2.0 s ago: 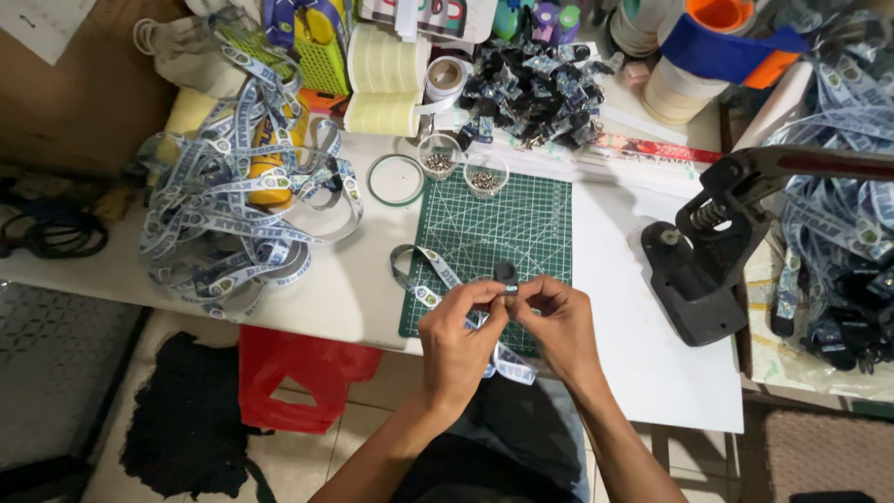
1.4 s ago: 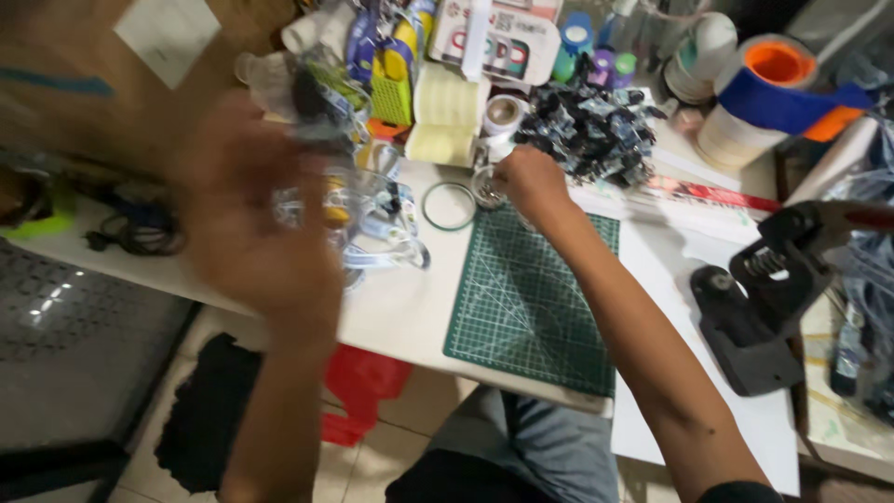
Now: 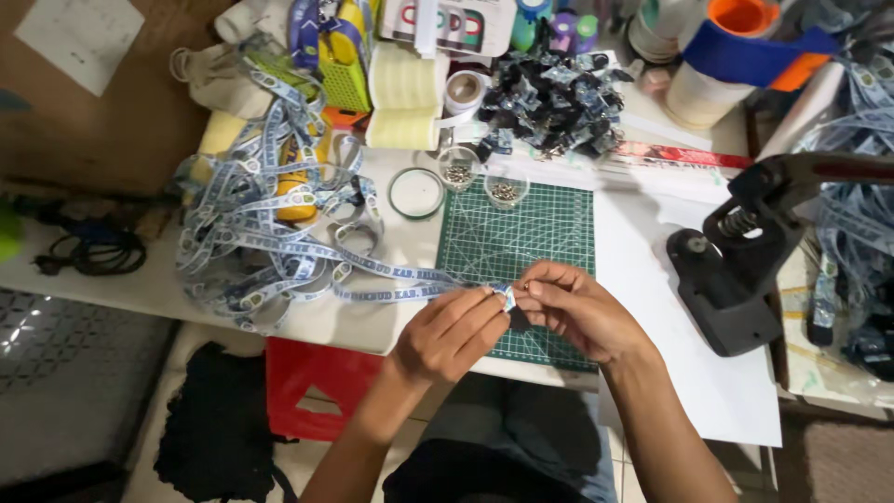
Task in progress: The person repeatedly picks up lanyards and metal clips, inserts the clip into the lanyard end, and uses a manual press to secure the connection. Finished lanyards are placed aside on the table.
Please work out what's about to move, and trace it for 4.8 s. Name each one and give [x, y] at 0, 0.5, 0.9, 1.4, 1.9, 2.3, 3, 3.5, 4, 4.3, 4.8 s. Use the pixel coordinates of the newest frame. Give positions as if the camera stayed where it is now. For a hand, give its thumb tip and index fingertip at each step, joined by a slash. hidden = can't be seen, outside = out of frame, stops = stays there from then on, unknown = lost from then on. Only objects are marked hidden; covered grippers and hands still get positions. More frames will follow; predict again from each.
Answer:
blue printed lanyard with black buckle: [416, 277] [423, 273] [424, 271] [422, 273] [424, 276] [433, 277] [444, 279] [467, 315] [528, 277] stops
left hand: [491, 311]/[498, 306] [495, 301]/[492, 283] [503, 300]/[499, 282] [503, 306]/[502, 289] [505, 308]/[501, 291] [506, 312]/[503, 296] [560, 295]/[551, 273] [623, 288]/[618, 289] [682, 235]/[677, 236] [695, 234]/[688, 229] [694, 243]/[690, 236]
right hand: [531, 285]/[523, 285] [527, 292]/[519, 287] [526, 305]/[519, 294] [522, 309]/[519, 298] [523, 307]/[522, 286] [525, 311]/[525, 297] [588, 301]/[579, 285] [707, 307]/[704, 279] [746, 222]/[735, 207] [739, 237]/[728, 219] [732, 234]/[725, 223]

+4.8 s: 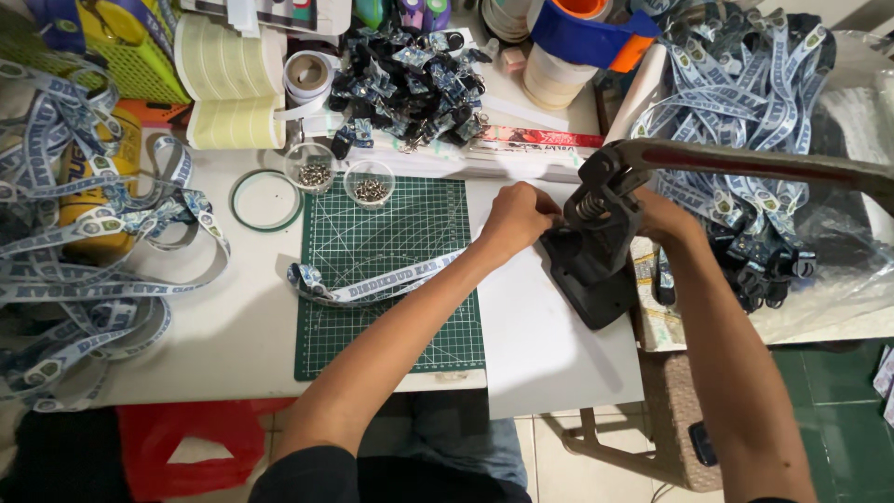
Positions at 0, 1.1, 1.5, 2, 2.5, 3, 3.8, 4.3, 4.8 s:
blue printed lanyard with black buckle: [402, 277] [404, 276] [410, 280] [411, 280] [436, 277] [436, 277] [412, 271] [375, 287] [333, 304]
black hand press with long lever: [603, 210] [603, 210] [609, 216] [604, 220] [615, 224] [601, 217] [608, 217] [609, 215] [619, 214]
left hand: [557, 220]/[554, 213] [562, 238]/[565, 220] [564, 243]/[564, 226] [559, 244]/[558, 227] [858, 375]/[854, 288] [797, 343]/[814, 298] [555, 228]/[561, 213] [486, 193]/[491, 184] [464, 271]/[466, 250]
right hand: [587, 209]/[581, 199] [633, 208]/[651, 213] [724, 179]/[750, 193] [710, 257]/[724, 280] [730, 272]/[717, 274] [720, 306]/[706, 286] [718, 171]/[712, 143] [719, 137]/[723, 93] [554, 239]/[514, 237]

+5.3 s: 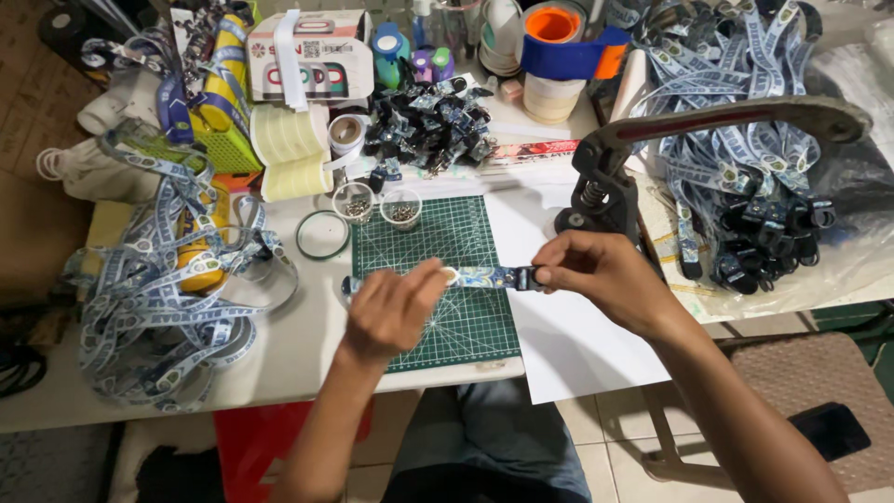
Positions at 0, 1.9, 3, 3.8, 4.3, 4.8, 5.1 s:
blue printed lanyard with black buckle: hidden hidden hidden [79, 268] [192, 287] [304, 305] [372, 316]
left hand: [438, 270]/[440, 260] [236, 345]/[230, 340] [76, 325]/[65, 314] [51, 275]/[47, 283] unknown
right hand: [540, 277]/[538, 272] [552, 225]/[554, 212] [372, 191]/[371, 187] [394, 196]/[385, 190] [421, 248]/[410, 240] [460, 265]/[456, 263] [484, 280]/[477, 282]

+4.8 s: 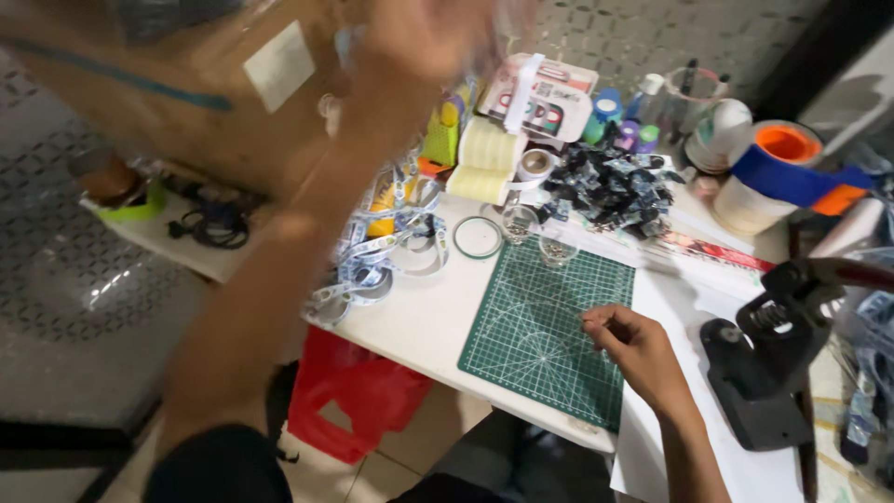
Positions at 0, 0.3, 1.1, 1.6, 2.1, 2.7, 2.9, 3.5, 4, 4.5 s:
blue printed lanyard with black buckle: [441, 293] [492, 331] [466, 318] [488, 339] [494, 336] [485, 324] [447, 275] [490, 307] [461, 292] [458, 305]
left hand: [514, 13]/[525, 1] [542, 261]/[552, 249] [481, 349]/[487, 336] [492, 346]/[490, 322] [482, 319]/[481, 304] [474, 308]/[464, 292] [418, 249]/[420, 231] [473, 281]/[474, 272] [506, 307]/[510, 298] [511, 312]/[512, 301]
right hand: [590, 327]/[584, 324] [604, 353]/[595, 351] [527, 219]/[531, 211] [567, 252]/[567, 253] [569, 256]/[566, 257] [566, 250]/[570, 252] [571, 248]/[571, 248] [562, 264]/[559, 266] [531, 308]/[528, 303] [526, 313]/[525, 311]

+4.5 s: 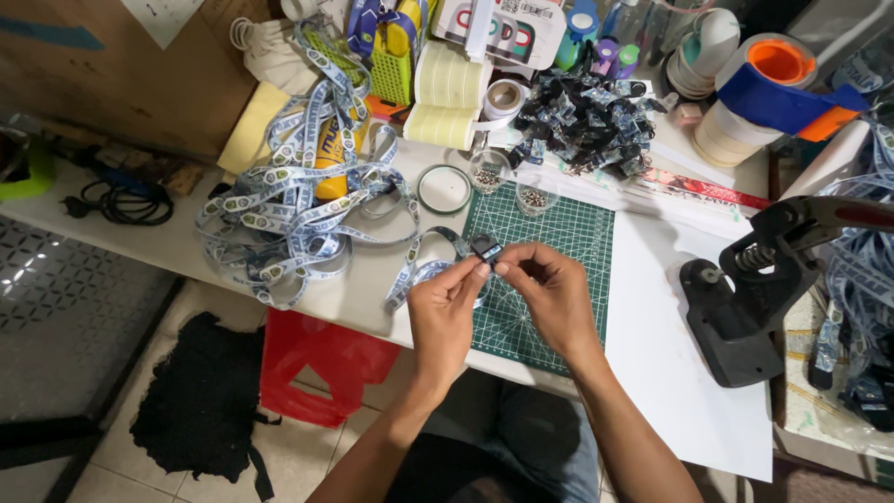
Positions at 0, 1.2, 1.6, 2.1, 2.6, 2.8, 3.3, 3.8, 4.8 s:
blue printed lanyard with black buckle: [426, 265] [429, 277] [422, 275] [367, 235] [362, 292] [366, 299] [398, 276] [410, 269] [421, 282]
left hand: [485, 269]/[485, 256] [492, 286]/[490, 273] [477, 277]/[475, 265] [294, 221]/[279, 203] [426, 238]/[427, 227] [441, 254]/[439, 231] [485, 266]/[488, 253] [492, 272]/[496, 262] [523, 280]/[522, 268]
right hand: [501, 267]/[500, 265] [503, 285]/[501, 284] [491, 274]/[490, 277] [488, 171]/[493, 169] [494, 163]/[497, 161] [508, 183]/[507, 174] [507, 279]/[504, 273] [515, 277]/[511, 272] [541, 278]/[537, 278]

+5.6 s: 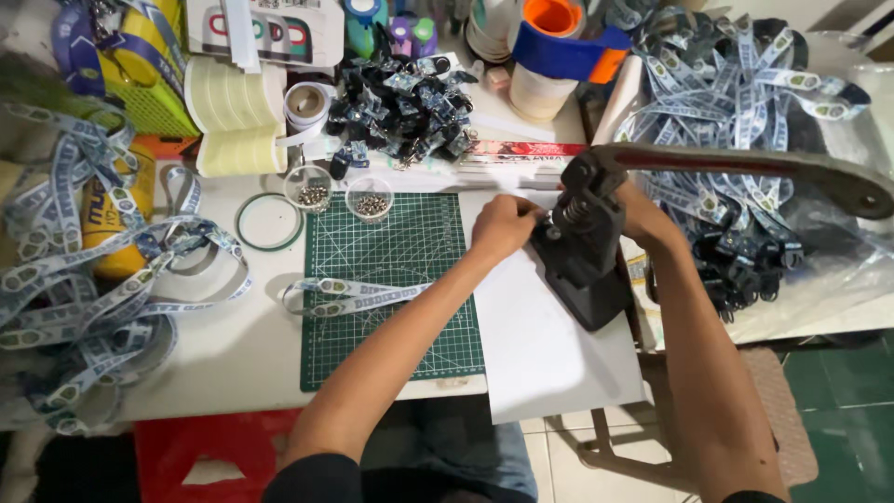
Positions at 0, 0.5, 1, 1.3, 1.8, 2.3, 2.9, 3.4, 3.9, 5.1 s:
blue printed lanyard with black buckle: [391, 295] [388, 299] [388, 298] [395, 302] [398, 307] [397, 311] [419, 294] [419, 294] [419, 294] [425, 281]
black hand press with long lever: [590, 214] [590, 214] [590, 214] [590, 214] [589, 218] [586, 220] [604, 226] [587, 223] [597, 228] [614, 239]
left hand: [542, 213]/[539, 213] [551, 223]/[549, 224] [548, 237]/[549, 223] [557, 245]/[558, 229] [558, 246]/[559, 232] [548, 250]/[550, 237] [788, 354]/[800, 266] [739, 422]/[781, 329] [506, 173]/[509, 159] [455, 200]/[460, 191]
right hand: [578, 195]/[574, 185] [583, 220]/[578, 213] [569, 199]/[571, 197] [580, 196]/[584, 198] [734, 145]/[736, 160] [707, 240]/[718, 268] [676, 247]/[687, 268] [667, 324]/[672, 320] [690, 216]/[678, 184] [719, 62]/[728, 54]

